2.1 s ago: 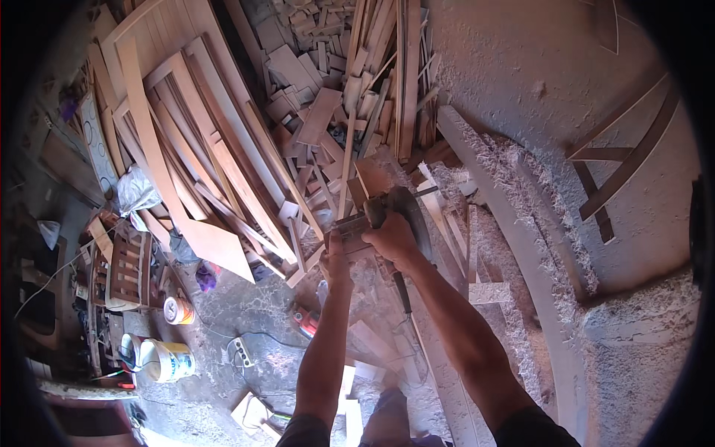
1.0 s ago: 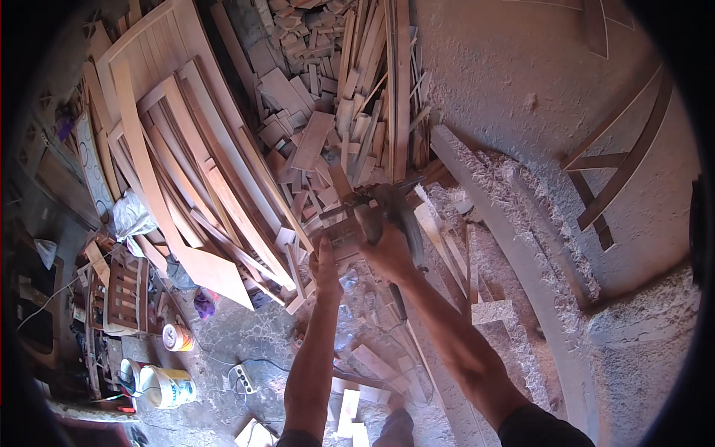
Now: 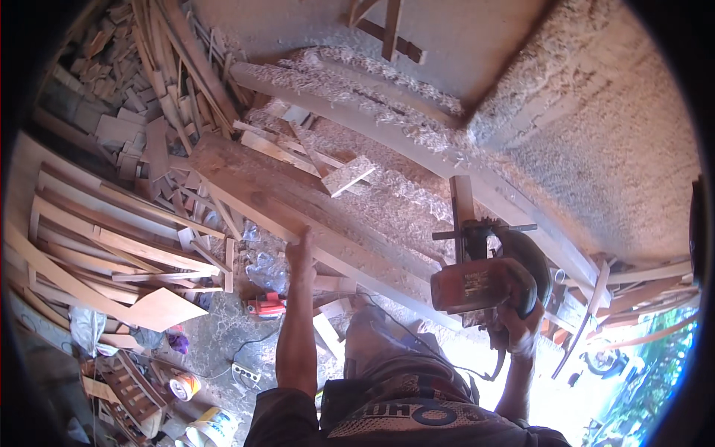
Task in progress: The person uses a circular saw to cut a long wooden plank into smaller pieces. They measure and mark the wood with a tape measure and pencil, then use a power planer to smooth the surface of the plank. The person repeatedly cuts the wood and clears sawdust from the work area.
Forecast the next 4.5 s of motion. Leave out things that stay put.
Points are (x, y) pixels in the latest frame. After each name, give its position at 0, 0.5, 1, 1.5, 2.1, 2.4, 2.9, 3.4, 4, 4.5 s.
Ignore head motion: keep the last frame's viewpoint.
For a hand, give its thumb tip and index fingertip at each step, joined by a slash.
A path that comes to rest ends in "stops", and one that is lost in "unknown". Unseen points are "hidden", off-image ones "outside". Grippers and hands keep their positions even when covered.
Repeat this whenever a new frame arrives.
circular saw: (489, 274) (551, 311) (569, 347) (555, 327) (547, 325) (531, 341) (482, 364) (482, 354) stops
long wooden plank: (304, 223) (324, 112) (385, 288) (367, 286) (356, 269) (366, 273) (360, 273) (368, 280) (340, 268) (340, 268)
left hand: (309, 228)/(305, 232) (340, 130)/(286, 88) (380, 263)/(391, 250) (379, 275)/(365, 259) (404, 263)/(358, 265) (392, 266)/(350, 263) (391, 329)/(407, 297) (404, 306)/(402, 290) (404, 309)/(402, 292) (405, 310)/(400, 295)
right hand: (504, 306)/(505, 294) (558, 336)/(557, 335) (564, 360)/(561, 370) (558, 353)/(559, 355) (556, 346)/(547, 340) (538, 370)/(538, 350) (496, 383)/(490, 364) (493, 375)/(489, 353) (491, 375)/(487, 353) (492, 372)/(490, 360)

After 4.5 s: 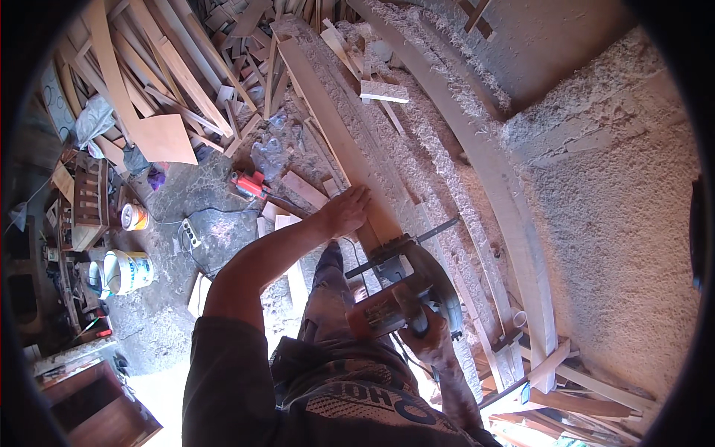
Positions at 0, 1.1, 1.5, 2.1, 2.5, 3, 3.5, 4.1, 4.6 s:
circular saw: (403, 291) (391, 260) (379, 240) (367, 214) (359, 193) (346, 166) (331, 139) (318, 107) (302, 83)
left hand: (359, 218)/(363, 201) (344, 180)/(354, 160) (339, 171)/(349, 156) (317, 179)/(305, 164) (312, 214)/(320, 215) (301, 184)/(306, 189) (289, 155)/(296, 161) (273, 123)/(281, 137) (258, 102)/(268, 114)
right hand: (403, 327)/(409, 313) (389, 299)/(394, 269) (377, 277)/(383, 249) (359, 245)/(366, 222) (347, 220)/(353, 198) (333, 188)/(341, 170) (320, 155)/(327, 143) (302, 119)/(311, 110) (288, 93)/(294, 86)

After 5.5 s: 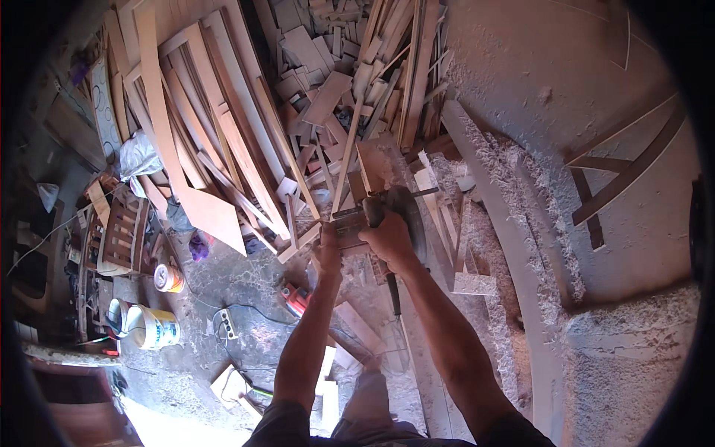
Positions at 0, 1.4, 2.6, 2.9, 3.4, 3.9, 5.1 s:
circular saw: (378, 219) (316, 305) (215, 433) (215, 395) (237, 351) (260, 352) (257, 356)
left hand: (326, 224)/(338, 228) (283, 349)/(286, 329) outside (318, 437)/(304, 430) (297, 434)/(294, 429) (289, 434)/(286, 430) (325, 404)/(321, 393)
right hand: (365, 232)/(370, 223) (330, 350)/(336, 323) (248, 421)/(234, 412) (258, 405)/(244, 399) (262, 361)/(262, 356) (289, 369)/(285, 365) (363, 422)/(366, 412)

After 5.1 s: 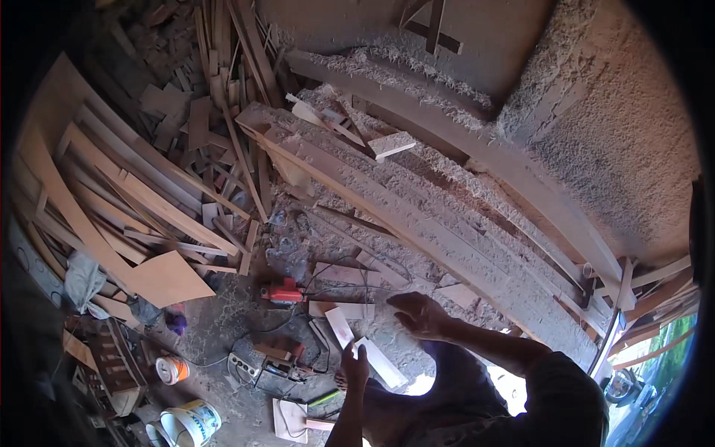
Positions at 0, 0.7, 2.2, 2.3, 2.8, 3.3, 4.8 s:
circular saw: (277, 367) (277, 367) (277, 367) (277, 367) (277, 367) (277, 367) (285, 383)
long wooden plank: (352, 190) (389, 209) (407, 231) stops
left hand: (362, 347)/(351, 341) (398, 228)/(380, 235) (360, 302)/(363, 308) (364, 338)/(369, 350) (374, 412)/(379, 412) (402, 398)/(392, 396) (375, 411)/(375, 410)
right hand: (398, 316)/(391, 302) (452, 256)/(443, 247) (508, 323)/(501, 318) (497, 324)/(490, 320) (438, 357)/(437, 356) (371, 390)/(371, 387) (297, 393)/(274, 383)

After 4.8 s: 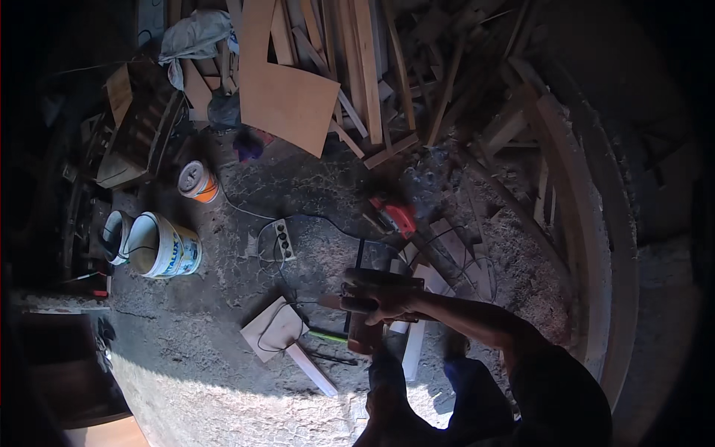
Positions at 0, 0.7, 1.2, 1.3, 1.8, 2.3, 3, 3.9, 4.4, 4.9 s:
circular saw: (372, 302) hidden (622, 399) (615, 398) (593, 399) (613, 407) (613, 409) (611, 407) stops
left hand: (391, 389)/(388, 387) (546, 417)/(563, 371) (592, 403)/(598, 382) (584, 396)/(586, 382) (591, 371)/(587, 365) (617, 380)/(624, 366) stops
right hand: (373, 322)/(350, 292) (609, 436)/(647, 401) (594, 415)/(615, 396) (592, 413)/(610, 396) (569, 410)/(566, 406) (577, 435)/(577, 427) (584, 439)/(587, 437) (579, 436)/(576, 434) (574, 432)/(568, 432) (578, 434)/(565, 437)

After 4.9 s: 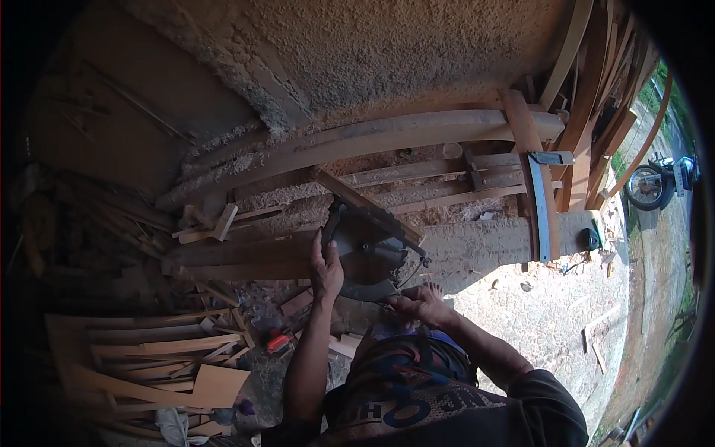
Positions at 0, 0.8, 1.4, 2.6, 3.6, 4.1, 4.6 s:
right hand: (396, 300)/(399, 312) (410, 308)/(410, 299) (413, 284)/(405, 283) (416, 305)/(426, 295) (412, 290)/(418, 288) (415, 287)/(428, 286) (432, 270)/(427, 287)

